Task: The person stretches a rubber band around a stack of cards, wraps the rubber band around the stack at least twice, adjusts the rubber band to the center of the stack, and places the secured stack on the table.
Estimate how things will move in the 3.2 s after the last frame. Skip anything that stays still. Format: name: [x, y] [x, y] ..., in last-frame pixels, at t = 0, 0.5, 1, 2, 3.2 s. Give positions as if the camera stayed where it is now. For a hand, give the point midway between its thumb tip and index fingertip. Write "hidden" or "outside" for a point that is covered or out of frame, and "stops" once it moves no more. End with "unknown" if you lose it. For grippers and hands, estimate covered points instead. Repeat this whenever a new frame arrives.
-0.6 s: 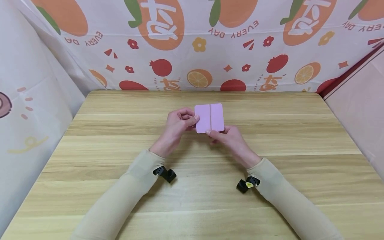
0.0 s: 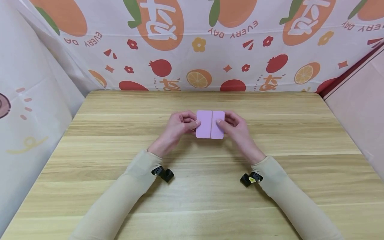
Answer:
pink card stack with rubber band: [210, 125] [215, 134] [215, 133] [208, 124] [209, 123]
left hand: [190, 122] [196, 131] [196, 130] [188, 122] [191, 125]
right hand: [207, 117] [208, 120] [209, 117] [205, 128] [205, 126]

